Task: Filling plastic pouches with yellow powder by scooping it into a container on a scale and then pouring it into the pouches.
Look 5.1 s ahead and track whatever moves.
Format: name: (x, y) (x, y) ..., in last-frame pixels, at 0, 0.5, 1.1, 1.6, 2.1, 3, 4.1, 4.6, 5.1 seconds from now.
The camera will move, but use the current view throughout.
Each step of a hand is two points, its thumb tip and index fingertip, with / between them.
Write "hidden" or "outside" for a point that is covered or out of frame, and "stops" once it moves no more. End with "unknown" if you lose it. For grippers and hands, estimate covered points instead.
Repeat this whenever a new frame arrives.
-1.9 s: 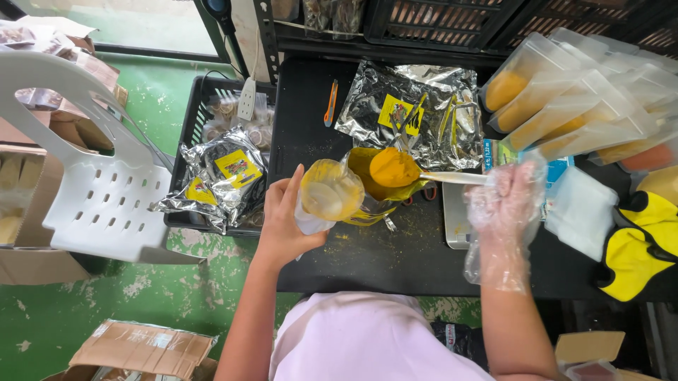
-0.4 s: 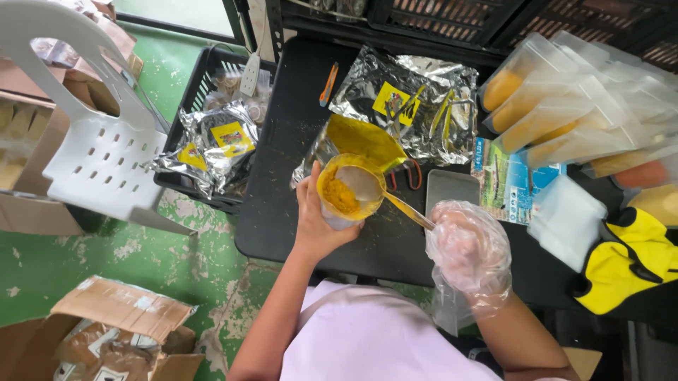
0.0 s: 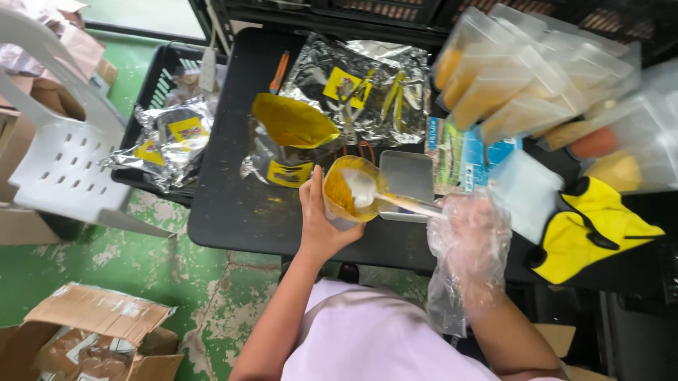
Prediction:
metal spoon with white handle: (396, 200) (490, 205) (498, 197) (483, 193) (463, 197) (473, 181) (295, 128) (293, 132) (291, 137)
yellow-stained plastic funnel: (354, 188) (450, 180) (461, 173) (464, 161) (459, 159) (451, 150) (466, 146) stops
clear plastic pouch: (339, 214) (416, 200) (428, 194) (431, 183) (430, 183) (424, 173) (426, 168) stops
open foil bag of yellow powder: (289, 140) (289, 140) (289, 140) (289, 140) (289, 140) (289, 140) (289, 140) (280, 160) (286, 158)
left hand: (363, 222)/(312, 169) (438, 215)/(400, 156) (445, 208)/(416, 150) (451, 193)/(431, 136) (449, 188)/(429, 126) (443, 188)/(425, 121) (243, 153)/(247, 127) (243, 177)/(249, 148) (245, 175)/(246, 145)
right hand: (463, 233)/(457, 208) (506, 251)/(518, 241) (528, 239)/(549, 226) (513, 239)/(526, 220) (466, 251)/(475, 241) (488, 243)/(511, 228) (291, 128)/(292, 132) (284, 120)/(285, 147) (354, 122)/(337, 144)

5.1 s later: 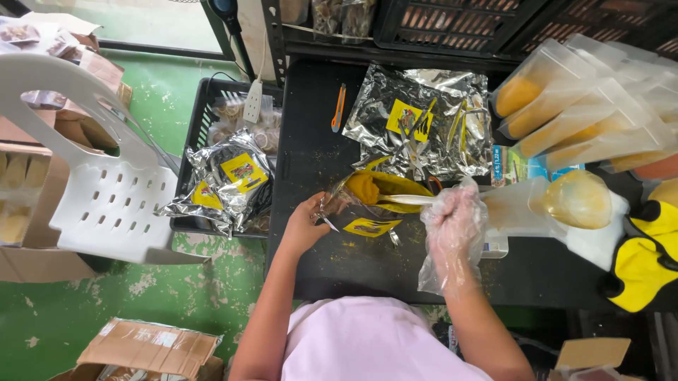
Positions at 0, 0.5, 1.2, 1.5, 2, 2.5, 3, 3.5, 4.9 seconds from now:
metal spoon with white handle: (394, 198) (414, 198) (415, 223) (427, 208) (605, 209) (662, 224) (607, 222) (599, 223) (586, 218)
clear plastic pouch: (514, 210) (514, 210) (514, 210) (514, 210) (514, 210) (514, 210) (525, 219) stops
open foil bag of yellow powder: (366, 204) (374, 200) (379, 201) (377, 195) (384, 195) (369, 198) stops
left hand: (327, 227)/(323, 193) (342, 201)/(337, 184) (355, 208)/(354, 204) (351, 206)/(350, 197) (395, 235)/(370, 204) (560, 255)/(523, 174) (554, 235)/(535, 164) (548, 237)/(531, 173) (546, 232)/(536, 177)
right hand: (467, 184)/(450, 208) (500, 195)/(482, 215) (496, 213)/(465, 234) (519, 212)/(493, 236) outside outside (657, 241)/(668, 240) (634, 255)/(650, 251) (611, 257)/(618, 254)

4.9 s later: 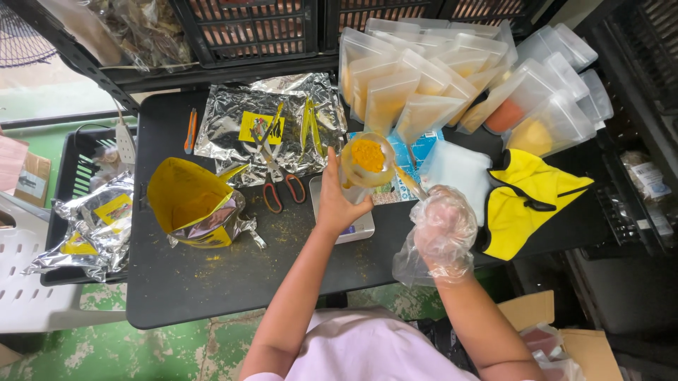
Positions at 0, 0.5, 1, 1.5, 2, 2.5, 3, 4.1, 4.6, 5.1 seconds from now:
metal spoon with white handle: (403, 176) (391, 180) (357, 162) (185, 189) (193, 195) (201, 201) (210, 208) (318, 162) (383, 169) (389, 178)
yellow-stained plastic funnel: (368, 160) (360, 164) (355, 169) (355, 169) (355, 169) (355, 169) (355, 169) (355, 169) (355, 169) (367, 176)
clear plastic pouch: (355, 188) (353, 192) (341, 193) (341, 193) (341, 193) (341, 193) (341, 193) (341, 193) (341, 193) (358, 202)
open foil bag of yellow powder: (195, 203) (195, 203) (195, 203) (195, 203) (202, 201) (219, 215) (199, 210) stops
left hand: (368, 198)/(327, 147) (370, 197)/(326, 145) (293, 192)/(260, 149) (83, 198)/(107, 191) (175, 225)/(178, 211) (178, 230)/(181, 215) (151, 224)/(149, 208) (95, 221)/(87, 209) (363, 218)/(311, 153) (374, 207)/(330, 163)
right hand: (433, 206)/(437, 202) (416, 205)/(419, 201) (411, 177)/(417, 194) (190, 164)/(207, 173) (223, 191)/(239, 200) (228, 192)/(224, 206) (263, 175)/(260, 206) (400, 139)/(379, 182) (442, 131)/(430, 163) (425, 157)/(418, 192)

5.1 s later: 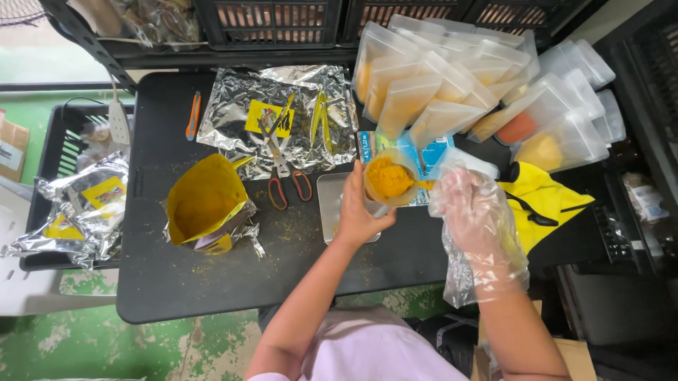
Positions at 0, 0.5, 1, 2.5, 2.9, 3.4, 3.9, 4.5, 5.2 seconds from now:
metal spoon with white handle: (422, 184) (423, 190) (419, 206) (188, 188) hidden hidden hidden (242, 209) (244, 211)
yellow-stained plastic funnel: (391, 178) (388, 182) (384, 186) (372, 171) stops
clear plastic pouch: (375, 203) (373, 208) (369, 212) (342, 189) stops
open foil bag of yellow powder: (209, 204) (209, 204) (209, 204) (209, 204) (201, 202) (214, 218) (225, 220) (203, 207) (190, 208)
left hand: (392, 209)/(353, 161) (394, 216)/(350, 168) (389, 217)/(345, 171) (159, 207)/(146, 175) (171, 215)/(171, 184) (167, 239)/(168, 208) (170, 232)/(169, 205) (160, 215)/(148, 196) (152, 224)/(137, 208)
right hand: (465, 166)/(451, 201) (463, 198)/(452, 223) (459, 218)/(450, 229) (211, 178)/(221, 172) (237, 204)/(248, 196) (250, 214)/(248, 201) (258, 194)/(246, 200) (285, 195)/(271, 209) (300, 199)/(279, 220)

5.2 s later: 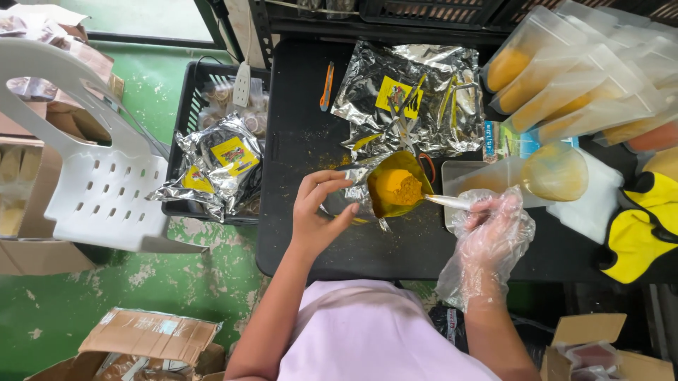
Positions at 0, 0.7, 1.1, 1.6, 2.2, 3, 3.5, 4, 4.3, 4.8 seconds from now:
metal spoon with white handle: (432, 198) (626, 193) (580, 190) (578, 184) (589, 186) (597, 190) (567, 194) (598, 185) (434, 185) hidden
clear plastic pouch: (496, 182) (496, 182) (496, 182) (496, 182) (508, 191) (507, 189) (498, 184) stops
open foil bag of yellow powder: (379, 188) (391, 188) (391, 188) (391, 188) (391, 188) (391, 188) (391, 188) (391, 188) (391, 188) (361, 186)
left hand: (358, 200)/(352, 185) (468, 228)/(462, 208) (491, 233)/(483, 212) (508, 245)/(501, 217) (546, 226)/(505, 151) (537, 204)/(504, 139) (525, 219)/(487, 148) (452, 168)/(450, 139) (351, 159)/(349, 140) (330, 184)/(326, 169)
right hand: (508, 196)/(470, 212) outside (620, 211)/(625, 204) (630, 204)/(663, 197) (658, 201)/(665, 201) (621, 222)/(625, 222) (594, 244)/(584, 241) outside/(651, 230) (490, 188)/(483, 189) (376, 192)/(376, 183)

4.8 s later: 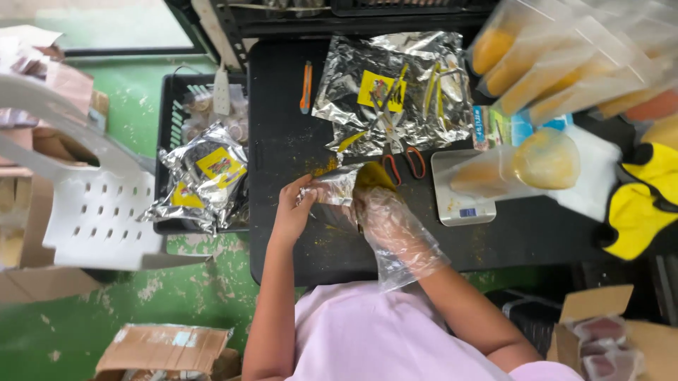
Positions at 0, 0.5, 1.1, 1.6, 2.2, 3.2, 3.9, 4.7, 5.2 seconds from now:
metal spoon with white handle: hidden hidden (392, 196) (665, 234) outside (443, 176) (576, 176) (504, 169) (563, 165)
yellow-stained plastic funnel: (547, 159) (547, 159) (547, 159) (538, 166) (535, 159) (381, 181) (460, 132) (446, 170) (448, 174)
clear plastic pouch: (485, 174) (485, 174) (485, 174) (487, 186) (502, 191) (533, 173) stops
open foil bag of yellow powder: (347, 190) (345, 198) (359, 199) stops
left hand: (315, 192)/(310, 176) (309, 191)/(305, 176) (305, 181)/(299, 159) (545, 209)/(515, 136) (569, 200)/(541, 134) (406, 213)/(338, 142) (501, 159)/(447, 109) (492, 194)/(416, 160) (493, 199)/(422, 161)
right hand: (362, 196)/(362, 186) (345, 225)/(347, 218) (419, 222)/(413, 216) outside outside (520, 187)/(512, 194) (620, 183)/(618, 203) (550, 160)/(563, 152) (648, 152)/(638, 166)

